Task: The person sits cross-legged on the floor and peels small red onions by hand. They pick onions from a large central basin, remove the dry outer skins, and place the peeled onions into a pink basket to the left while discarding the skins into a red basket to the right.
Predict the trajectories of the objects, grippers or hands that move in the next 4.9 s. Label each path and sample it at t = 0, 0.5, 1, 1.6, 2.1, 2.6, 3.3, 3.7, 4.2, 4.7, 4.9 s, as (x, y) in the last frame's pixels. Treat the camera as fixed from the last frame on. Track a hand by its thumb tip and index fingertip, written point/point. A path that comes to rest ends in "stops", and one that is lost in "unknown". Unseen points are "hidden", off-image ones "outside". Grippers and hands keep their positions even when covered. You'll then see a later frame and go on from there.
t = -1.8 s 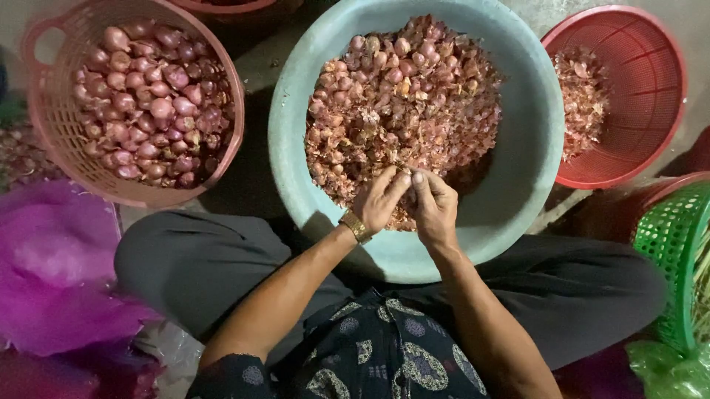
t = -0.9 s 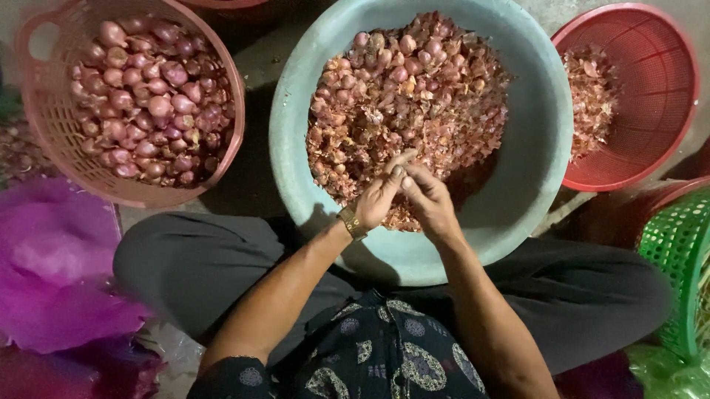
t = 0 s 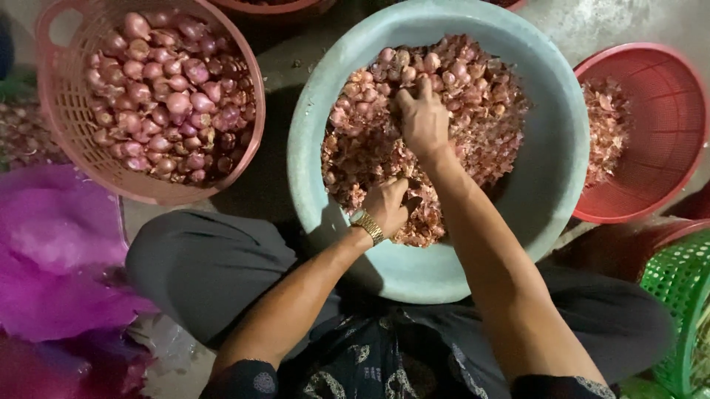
small purple-red onion: hidden (411, 154) (430, 212) (416, 203) (421, 210) (427, 205) hidden hidden hidden hidden hidden
small yellowish onion: hidden hidden hidden hidden hidden hidden hidden (418, 204) (411, 205) (407, 191) (408, 204)
left hand: (390, 202)/(398, 202) (421, 165)/(410, 134) (430, 195)/(440, 193) (361, 166)/(362, 152) (428, 207)/(415, 205) (430, 207)/(413, 217) (393, 153)/(397, 166) (431, 219)/(432, 188) (404, 188)/(405, 194) (416, 199)/(404, 190) (410, 192)/(398, 201)
right hand: (403, 90)/(421, 82) (430, 142)/(426, 141) (436, 200)/(433, 200) (425, 200)/(422, 195) (436, 207)/(422, 196) (437, 200)/(427, 190) (446, 190)/(440, 200) (439, 194)/(431, 171) (427, 196)/(417, 184) (429, 202)/(417, 191) (403, 217)/(407, 192)

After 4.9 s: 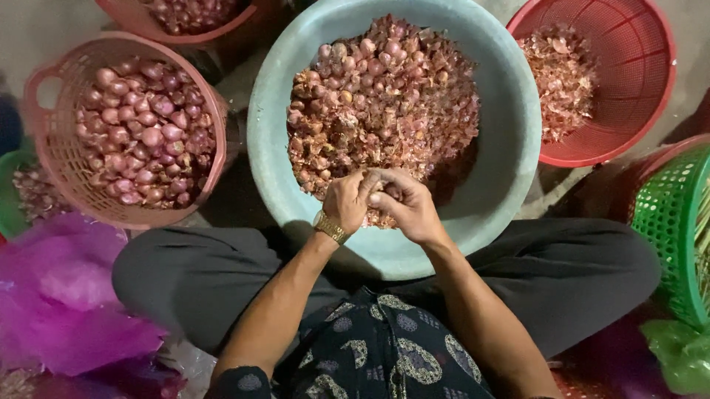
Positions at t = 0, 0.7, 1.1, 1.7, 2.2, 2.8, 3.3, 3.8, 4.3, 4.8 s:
small pink onion: hidden hidden hidden hidden hidden (364, 176) (382, 181) (388, 174) (369, 181) (359, 167)
left hand: (375, 175)/(369, 187) (382, 184)/(391, 166) (371, 173)/(374, 187) (369, 165)/(377, 177) (245, 18)/(239, 17) (360, 167)/(372, 176) (393, 183)/(383, 193) (381, 179)/(387, 198) (373, 175)/(380, 176) (354, 159)/(367, 157)
right hand: (368, 198)/(368, 174) (393, 174)/(386, 179) (386, 177)/(374, 175) (365, 184)/(368, 196) (397, 164)/(389, 181) (364, 184)/(365, 156) (394, 170)/(383, 184) (397, 157)/(392, 176) (407, 156)/(404, 167) (381, 136)/(377, 130)

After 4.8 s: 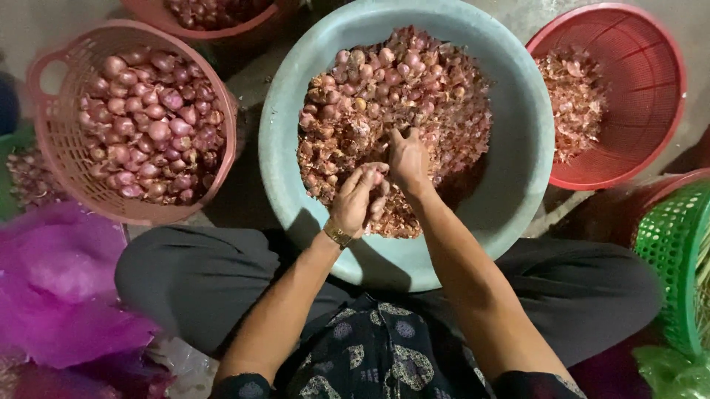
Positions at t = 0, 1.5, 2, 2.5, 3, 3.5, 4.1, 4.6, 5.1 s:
small pink onion: (375, 177) (400, 207) hidden hidden hidden hidden hidden hidden hidden
small pink onion: hidden hidden hidden (416, 213) (411, 213) (394, 218) (362, 195) hidden hidden
left hand: (370, 170)/(383, 168) (406, 196)/(400, 210) (383, 176)/(385, 183) (394, 173)/(394, 153) (396, 193)/(400, 195) (411, 170)/(411, 196) (352, 169)/(367, 180) (257, 41)/(289, 65) (413, 178)/(417, 147)
right hand: (395, 143)/(391, 137) (412, 206)/(403, 179) (400, 216)/(409, 179) (426, 190)/(410, 197) (423, 191)/(415, 212) (387, 216)/(390, 200) (395, 176)/(395, 162) (401, 165)/(393, 147) (428, 157)/(412, 170)

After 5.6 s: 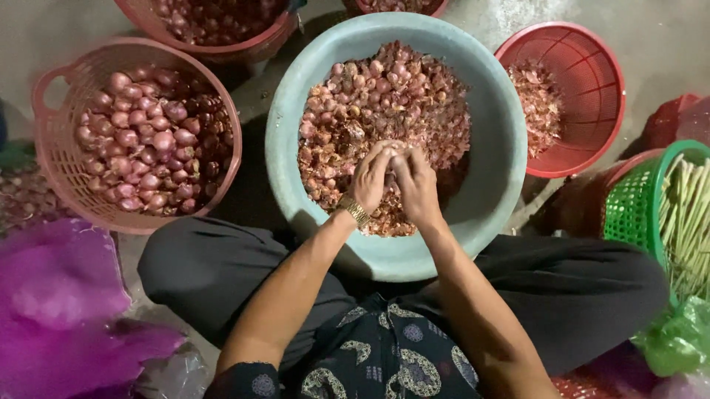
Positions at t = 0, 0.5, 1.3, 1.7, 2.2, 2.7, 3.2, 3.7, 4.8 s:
handful of small red onions: (395, 161) (407, 185) (371, 180) (360, 189) (360, 192) hidden hidden hidden hidden
left hand: (388, 144)/(399, 141) (408, 143)/(418, 178) (363, 155)/(379, 174) (361, 174)/(367, 188) (355, 202)/(351, 177) (298, 156)/(301, 133) (338, 172)/(336, 168) (347, 174)/(344, 167) (363, 172)/(376, 165)
right hand: (389, 157)/(391, 164) (404, 174)/(407, 160) (380, 173)/(372, 156) (356, 197)/(368, 156) (329, 170)/(327, 148) (379, 188)/(376, 176) (363, 189)/(360, 180) (359, 208)/(356, 193) (375, 178)/(369, 174)

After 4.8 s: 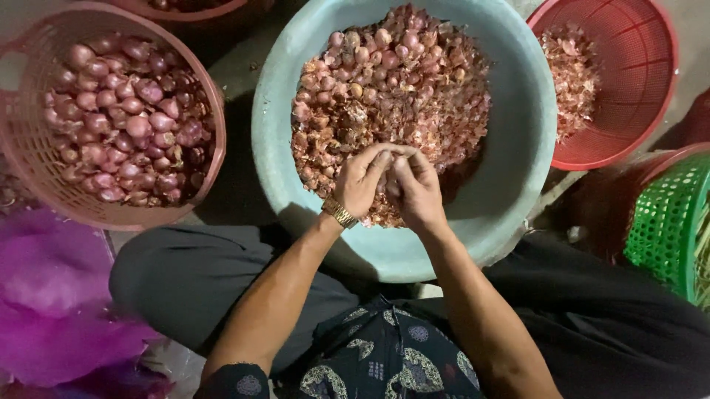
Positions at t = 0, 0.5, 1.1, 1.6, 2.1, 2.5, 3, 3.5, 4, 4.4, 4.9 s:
handful of small red onions: (393, 168) (399, 168) (410, 177) (407, 178) (376, 165) (387, 167) (364, 156) (262, 7) hidden hidden hidden
left hand: (386, 152)/(401, 144) (393, 156)/(405, 151) (409, 168)/(410, 182) (409, 172)/(413, 147) (375, 142)/(387, 164) (388, 153)/(394, 171) (365, 137)/(370, 158) outside (398, 192)/(399, 156) (413, 189)/(416, 150) (398, 152)/(411, 167)
right hand: (399, 159)/(393, 154) (413, 154)/(407, 158) (425, 151)/(411, 156) (419, 156)/(402, 173) (398, 171)/(406, 140) (418, 151)/(406, 175) (416, 156)/(407, 175) (352, 176)/(362, 185) (410, 149)/(399, 176) (422, 158)/(411, 181) (443, 164)/(429, 185)

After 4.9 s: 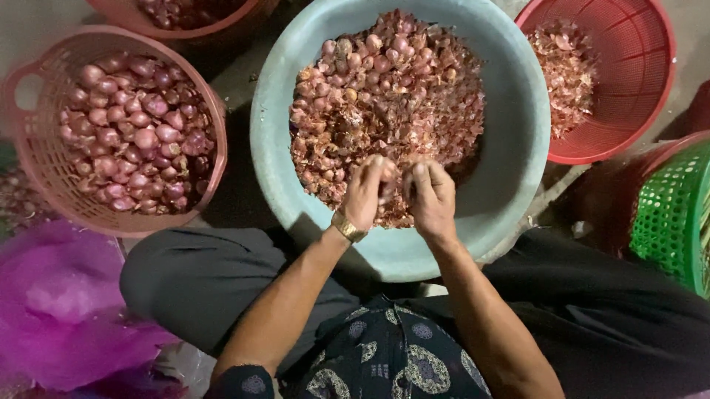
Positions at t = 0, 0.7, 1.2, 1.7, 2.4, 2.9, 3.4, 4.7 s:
handful of small red onions: (387, 177) (387, 173) (379, 183) (369, 175) (396, 180) (321, 137) hidden hidden
left hand: (380, 155)/(396, 168) (383, 163)/(400, 158) (375, 163)/(388, 170) (362, 148)/(371, 175) (408, 182)/(400, 151) (306, 96)/(316, 114) (338, 155)/(324, 132) (333, 134)/(357, 163)
right hand: (422, 162)/(410, 184) (391, 169)/(392, 186) (396, 176)/(392, 197) (375, 183)/(383, 159) (410, 159)/(393, 190) (392, 169)/(386, 161) (344, 190)/(343, 171) (361, 163)/(373, 125)

